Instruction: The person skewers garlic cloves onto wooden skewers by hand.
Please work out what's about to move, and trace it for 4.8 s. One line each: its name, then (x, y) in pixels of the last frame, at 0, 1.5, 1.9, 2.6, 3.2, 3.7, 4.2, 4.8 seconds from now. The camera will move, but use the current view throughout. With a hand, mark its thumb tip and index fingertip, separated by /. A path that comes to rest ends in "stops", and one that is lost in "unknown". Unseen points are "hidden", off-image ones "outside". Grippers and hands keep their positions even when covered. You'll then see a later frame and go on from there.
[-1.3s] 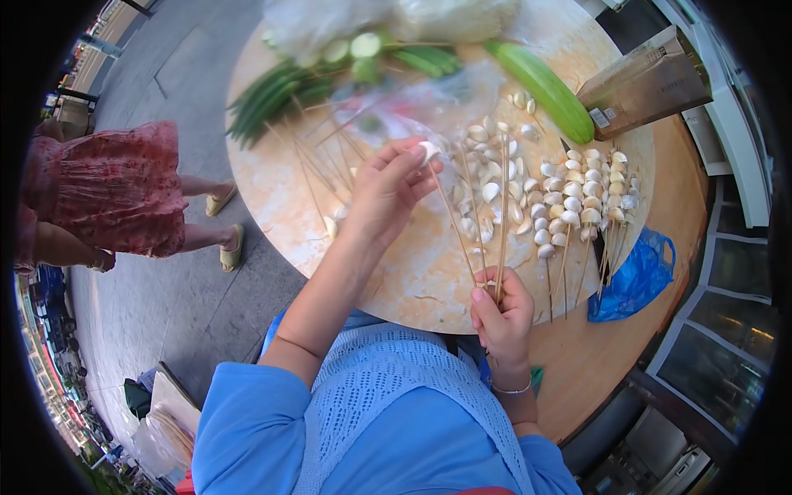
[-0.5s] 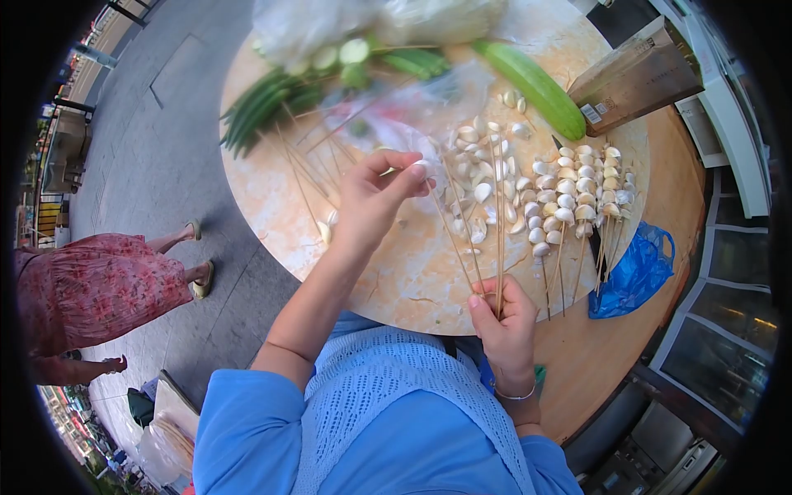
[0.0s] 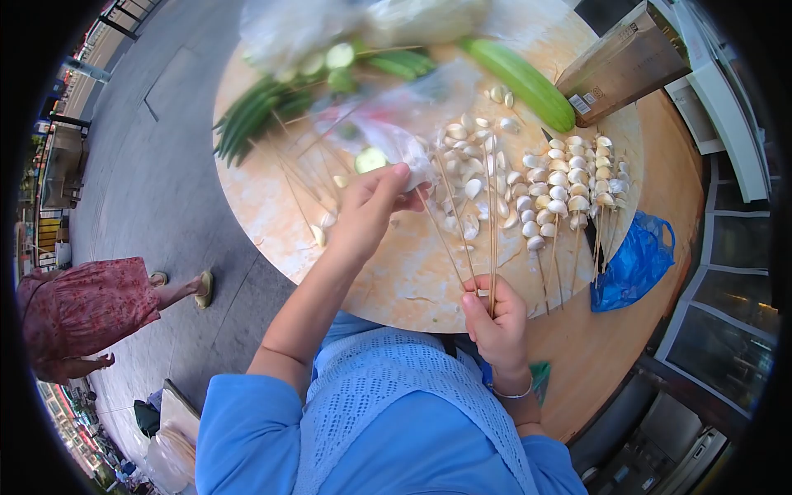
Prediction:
bunch of bare wooden skewers: (493, 235) (549, 241) (519, 239) (518, 241) (518, 243) (508, 242) (502, 230) (562, 250)
wooden skewer for garlic: (442, 240) (509, 236) (474, 232) (472, 232) (471, 232) (461, 233) (472, 239) (530, 245)
garlic clove: (407, 178) (510, 275) (481, 280) (480, 282) (479, 283) (469, 281) (469, 266) (522, 272)
garlic clove: hidden hidden (464, 163) (457, 160) (459, 160) (454, 171) (474, 214) (530, 250)
left hand: (399, 165)/(422, 179) (479, 197)/(474, 183) (452, 159)/(459, 150) (448, 162)/(451, 151) (452, 167)/(454, 154) (443, 159)/(464, 167) (469, 190)/(483, 212) (500, 228)/(500, 212)
right hand: (466, 297)/(467, 291) (520, 285)/(509, 292) (488, 293)/(488, 309) unknown

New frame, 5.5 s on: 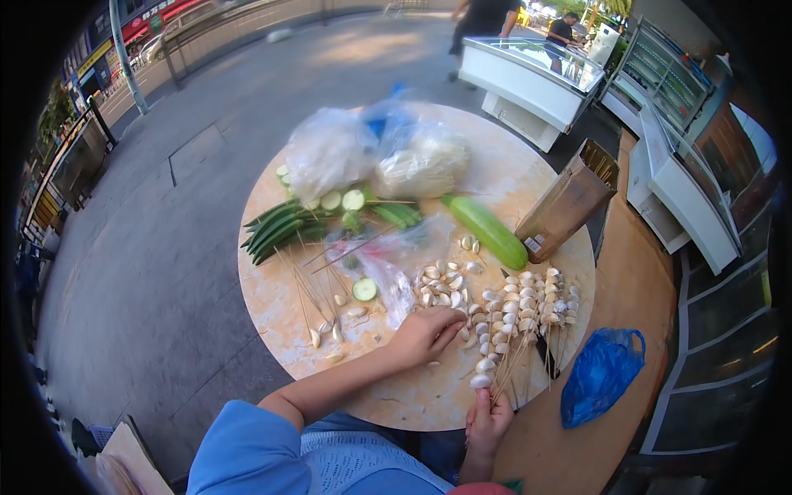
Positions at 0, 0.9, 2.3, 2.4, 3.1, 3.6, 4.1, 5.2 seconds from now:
bunch of bare wooden skewers: (510, 361) (475, 353) (459, 340) (459, 342) (479, 376) (461, 350) (455, 335) (456, 339)
wooden skewer for garlic: (486, 359) (445, 348) (429, 340) (429, 340) (431, 345) (426, 336) stops
garlic clove: (480, 381) (446, 374) (432, 371) (431, 374) (434, 375) (429, 368) (427, 366) (429, 372)
garlic clove: (485, 365) (447, 357) (432, 356) (430, 358) (432, 359) (428, 350) (425, 350) (428, 357)
garlic clove: hidden (435, 306) (424, 297) (425, 297) (430, 293) (415, 286) stops
left hand: (460, 330)/(464, 321) (432, 310)/(438, 301) (413, 294)/(426, 290) (414, 294)/(427, 291) (421, 297)/(431, 292) (402, 283)/(413, 279) (401, 283)/(410, 281) (408, 287)/(413, 287)
right hand: (483, 390)/(478, 394) (453, 384)/(448, 389) (436, 382)/(433, 385) (435, 384)/(433, 389) (443, 384)/(442, 387) (435, 376)/(431, 379) (431, 376)/(431, 381) (433, 383)/(435, 389)

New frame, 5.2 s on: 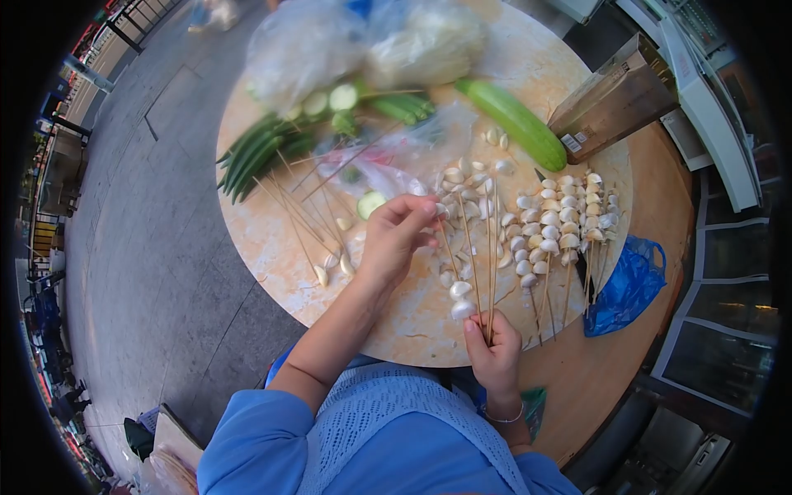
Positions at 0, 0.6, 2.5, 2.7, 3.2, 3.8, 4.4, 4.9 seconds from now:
bunch of bare wooden skewers: (493, 266) (501, 272) (540, 267) stops
wooden skewer for garlic: (454, 267) (459, 273) (499, 259) stops
garlic clove: (462, 309) (465, 315) (503, 306) stops
garlic clove: (459, 290) (463, 293) (502, 285) stops
garlic clove: (438, 209) (452, 220) (501, 270) stops
left hand: (428, 204)/(434, 202) (438, 213)/(453, 217) (495, 189)/(500, 178) (491, 190)/(493, 181) (485, 187)/(487, 178) stops
right hand: (468, 323)/(470, 329) (468, 328)/(468, 334) (508, 323)/(505, 327) stops

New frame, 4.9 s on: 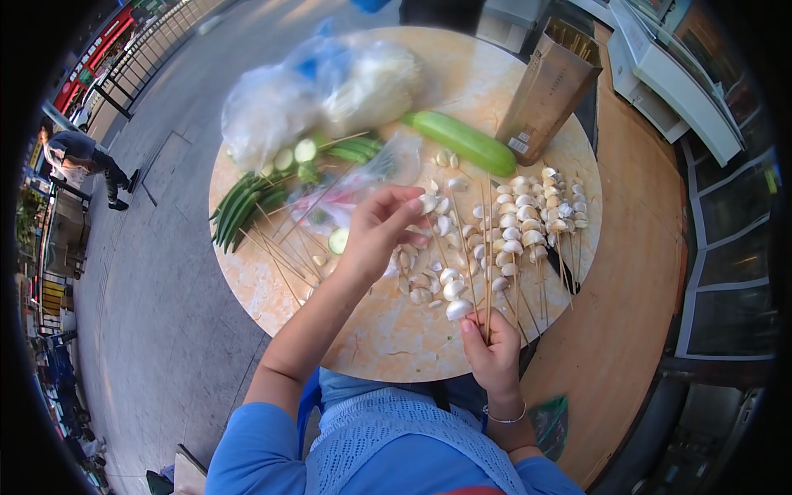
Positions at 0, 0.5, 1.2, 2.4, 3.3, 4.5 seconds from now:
bunch of bare wooden skewers: (488, 265) (482, 263) (484, 263) (473, 268) (462, 302) (501, 327)
wooden skewer for garlic: (445, 265) (440, 261) (442, 261) (434, 274) (422, 290) (468, 324)
garlic clove: (458, 309) (452, 305) (453, 306) (442, 314) (431, 327) (468, 358)
garlic clove: (453, 290) (448, 286) (448, 286) (439, 295) (425, 305) (467, 338)
garlic clove: (449, 276) (444, 271) (445, 272) (435, 281) (421, 293) (468, 324)
garlic clove: (428, 201) (425, 200) hidden (423, 217) (396, 229) (465, 309)
right hand: (464, 324)/(465, 329) (460, 319)/(460, 326) (460, 320)/(461, 326) (448, 328)/(449, 333) (439, 336)/(439, 338) (480, 367)/(466, 369)

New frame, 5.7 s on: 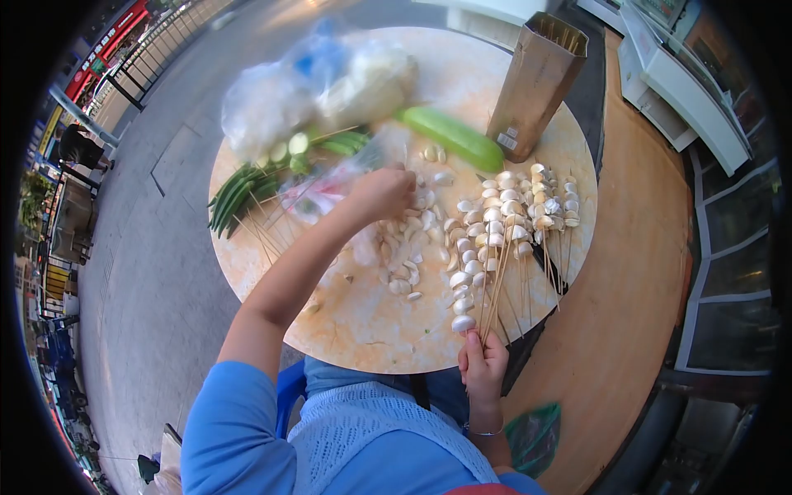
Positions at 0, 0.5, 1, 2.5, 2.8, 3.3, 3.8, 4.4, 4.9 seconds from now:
bunch of bare wooden skewers: (499, 278) (472, 269) (464, 273) (467, 268) (469, 263) (471, 260) (505, 280) (478, 270) (475, 276)
wooden skewer for garlic: (462, 292) (425, 269) (418, 270) (421, 265) (426, 260) (427, 258) (466, 277) (433, 264) (432, 268)
garlic clove: (463, 323) (438, 313) (433, 316) (428, 307) (432, 297) (433, 295) (468, 313) (441, 307) (438, 311)
garlic clove: (463, 306) (434, 293) (429, 296) (426, 286) (430, 277) (434, 274) (469, 293) (439, 286) (437, 290)
garlic clove: (462, 292) (432, 279) (426, 283) (425, 272) (428, 264) (431, 259) (469, 279) (437, 274) (435, 277)
garlic clove: (460, 280) (426, 264) (422, 268) (422, 256) (427, 249) (427, 245) (467, 266) (435, 258) (432, 262)
garlic clove: hidden (412, 213) (396, 209) (416, 206) (421, 229) (424, 229) (465, 252) (431, 243) (430, 246)
left hand: (410, 198)/(407, 190) (402, 215)/(416, 206) (388, 209)/(395, 204) (414, 201)/(438, 223) (420, 224)/(449, 239) (426, 259)/(447, 265) (414, 200)/(414, 191) (411, 200)/(417, 194) (409, 206)/(411, 203)
right hand: (472, 335)/(461, 338) (443, 327)/(443, 331) (437, 329)/(439, 336) (430, 316)/(429, 321) (436, 310)/(435, 313) (436, 309)/(434, 312) (470, 324)/(467, 328) (441, 320)/(441, 324) (440, 323)/(440, 327)

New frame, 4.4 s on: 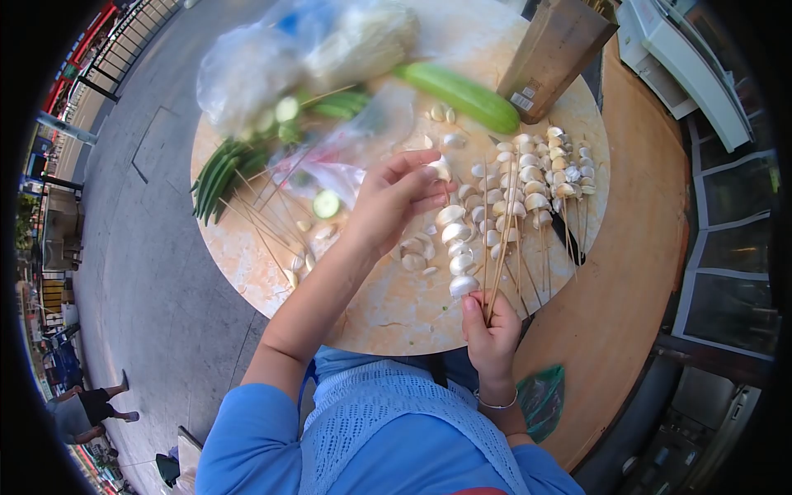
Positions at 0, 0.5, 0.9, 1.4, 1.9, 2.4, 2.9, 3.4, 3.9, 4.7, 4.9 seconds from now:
bunch of bare wooden skewers: (504, 245) (501, 252) (501, 252) (506, 258) (503, 253) (478, 233) (465, 241) (583, 231) (589, 185) (565, 172) (601, 188)
wooden skewer for garlic: (457, 241) (456, 246) (456, 249) (462, 251) (454, 243) (434, 256) (429, 240) (513, 216) stops
garlic clove: (464, 286) (461, 290) (464, 292) (470, 293) (467, 280) (443, 287) (442, 274) (504, 253) hidden hidden hidden
garlic clove: (462, 264) (460, 268) (461, 271) (468, 272) (461, 260) (439, 264) (433, 254) hidden hidden hidden hidden
garlic clove: (459, 250) (457, 254) (459, 256) (465, 257) (457, 245) (436, 250) (427, 239) hidden hidden hidden hidden
garlic clove: (455, 233) (454, 237) (454, 240) (461, 240) (453, 228) (431, 234) (423, 225) hidden hidden hidden hidden
garlic clove: (450, 215) (450, 220) (449, 221) (457, 223) (448, 212) (424, 216) (412, 210) hidden hidden hidden hidden
garlic clove: (441, 170) (439, 175) (438, 177) (444, 181) (414, 167) (420, 196) (404, 193) hidden hidden hidden hidden
left hand: (430, 169)/(435, 162) (429, 176)/(429, 172) (427, 177)/(431, 174) (436, 184)/(437, 179) (423, 176)/(431, 184) (415, 190)/(436, 200) (388, 166)/(417, 167) (412, 213)/(421, 206) (418, 228)/(423, 218) (414, 223)/(421, 216) (396, 211)/(405, 204)
right hand: (466, 302)/(466, 305) (465, 305)/(465, 309) (468, 307)/(470, 311) (476, 310)/(477, 317) (467, 298)/(472, 305) (447, 302)/(451, 308) (465, 312)/(455, 306) (555, 290)/(545, 284) (603, 226)/(598, 222) (562, 230)/(560, 232) (579, 249)/(576, 247)

